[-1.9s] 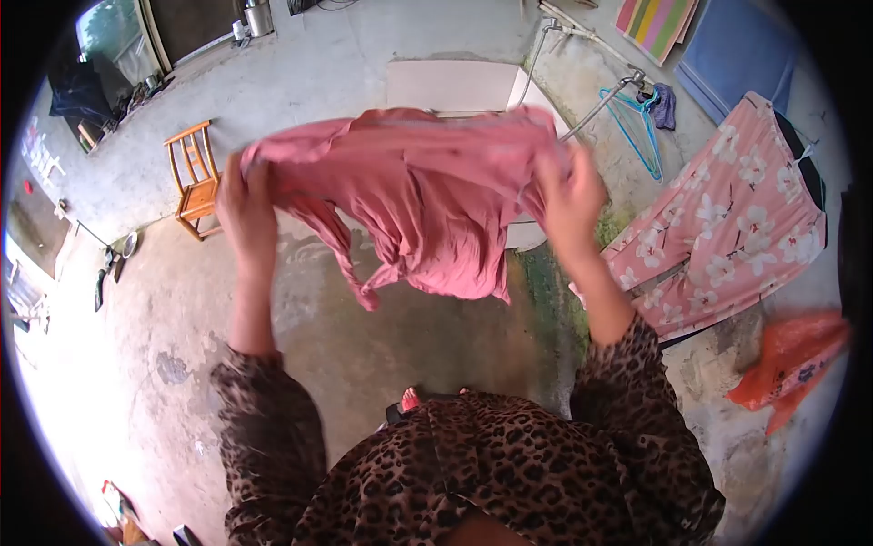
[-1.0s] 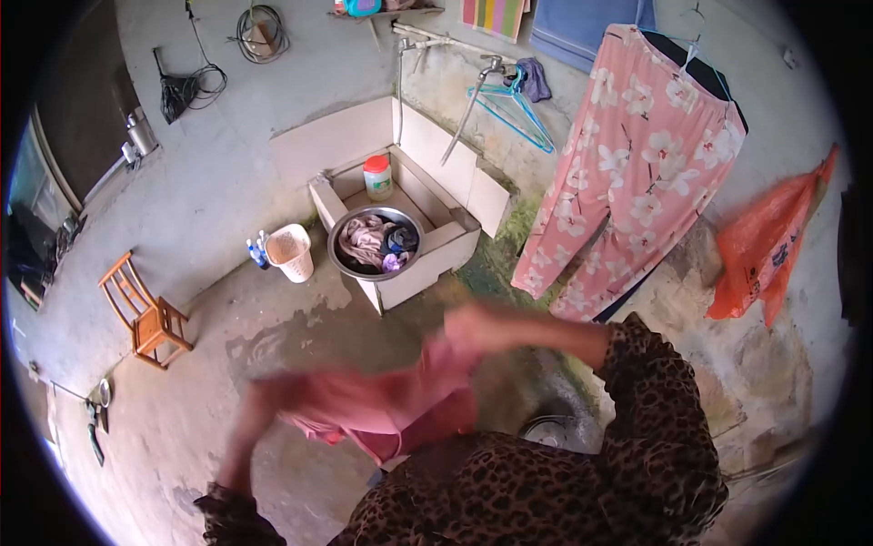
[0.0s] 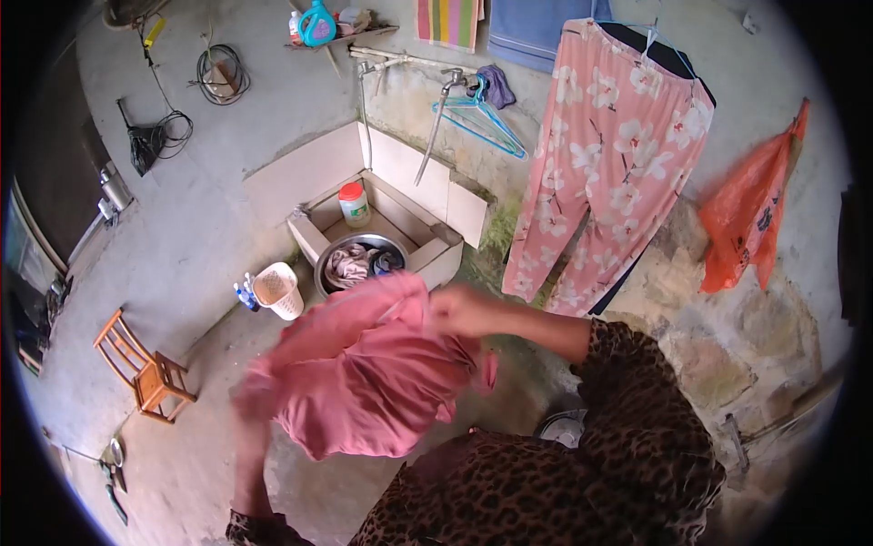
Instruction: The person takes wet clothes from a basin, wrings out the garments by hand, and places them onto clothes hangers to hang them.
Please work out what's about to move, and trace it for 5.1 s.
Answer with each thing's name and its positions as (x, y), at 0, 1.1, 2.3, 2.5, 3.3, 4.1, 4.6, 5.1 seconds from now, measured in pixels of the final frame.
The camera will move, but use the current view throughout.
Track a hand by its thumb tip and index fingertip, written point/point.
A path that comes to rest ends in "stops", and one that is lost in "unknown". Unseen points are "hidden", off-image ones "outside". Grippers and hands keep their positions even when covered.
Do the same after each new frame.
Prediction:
pink long-sleeved shirt: (362, 371) (360, 352) (374, 361) (370, 364) (297, 364) (244, 435) (212, 444) (240, 436)
white clothes hanger: hidden (495, 113) (492, 112) (505, 131) (440, 238) (215, 300) (213, 404) (232, 365)
left hand: (268, 381)/(275, 375) (290, 346)/(301, 348) (316, 351)/(326, 350) (313, 350)/(321, 351) (239, 324)/(241, 321) (197, 377)/(196, 390) (145, 391)/(151, 383) (147, 405)/(151, 401)
right hand: (447, 347)/(445, 340) (512, 147)/(514, 137) (509, 127)/(510, 130) (518, 157)/(518, 158) (460, 286)/(461, 280) (276, 301)/(252, 296) (252, 373)/(236, 375) (253, 347)/(253, 352)

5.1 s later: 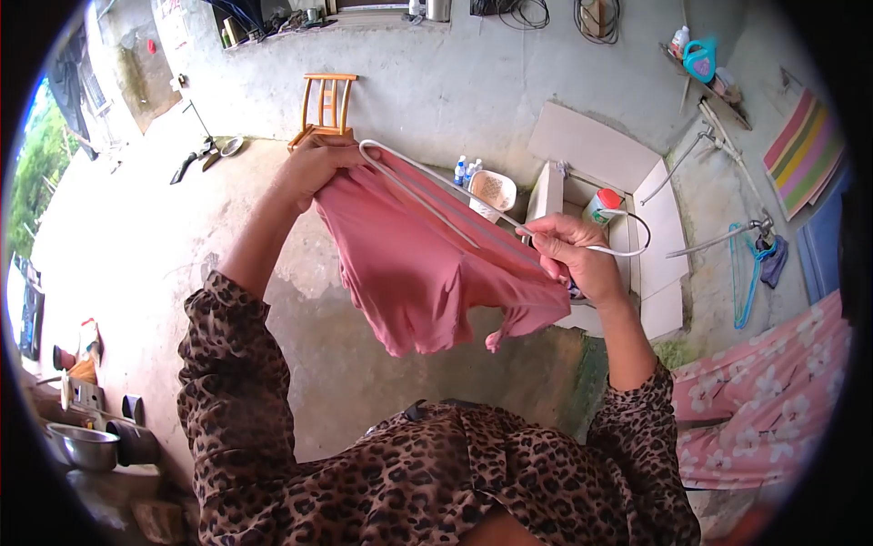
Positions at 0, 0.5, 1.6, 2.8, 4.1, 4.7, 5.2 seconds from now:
pink long-sleeved shirt: (416, 266) (444, 275) (445, 271) (482, 287) (416, 247) (438, 230) (440, 222)
white clothes hanger: (498, 222) (510, 220) (517, 192) (531, 211) (312, 160) (313, 133) (346, 95)
left hand: (369, 153)/(374, 155) (395, 173)/(389, 176) (397, 200)/(404, 187) (467, 206)/(462, 198) (257, 170)/(254, 176) (264, 156)/(264, 162) (280, 115)/(280, 119)
right hand: (537, 235)/(527, 236) (534, 229)/(527, 229) (537, 187)/(529, 188) (519, 204)/(508, 193) (583, 311)/(582, 310) (617, 293)/(616, 297) (573, 330)/(578, 316)

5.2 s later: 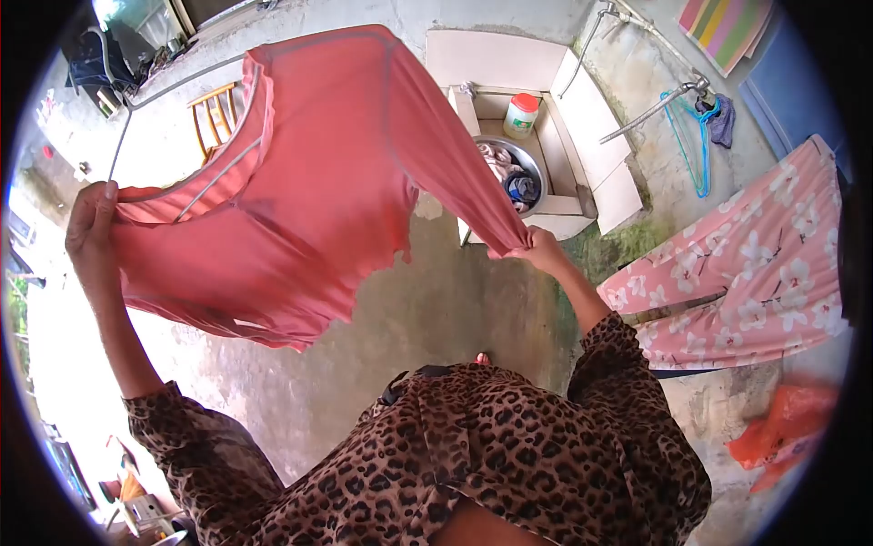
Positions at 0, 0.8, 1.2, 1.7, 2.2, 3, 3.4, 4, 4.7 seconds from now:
pink long-sleeved shirt: (300, 205) (322, 200) (323, 214) (345, 237) (324, 259) (440, 218) (478, 206) (486, 215) (482, 232)
white clothes hanger: (157, 130) (151, 116) (172, 123) (252, 132) (356, 129) (572, 65) (626, 76) (632, 93) (627, 104)
left hand: (107, 186)/(112, 188) (98, 176)/(102, 173) (115, 179)/(117, 180) (183, 177)/(181, 178) (271, 166)/(261, 154) (344, 300)/(353, 290) (358, 317)/(358, 314) (320, 300)/(312, 299) (291, 295)/(281, 290)
right hand: (514, 254)/(515, 237) (489, 318)/(490, 299) (523, 314)/(522, 312) (557, 229)/(558, 222) (415, 131)/(414, 119) (621, 72)/(626, 106) (680, 93)/(680, 124) (683, 108)/(683, 139) (677, 118)/(684, 154)

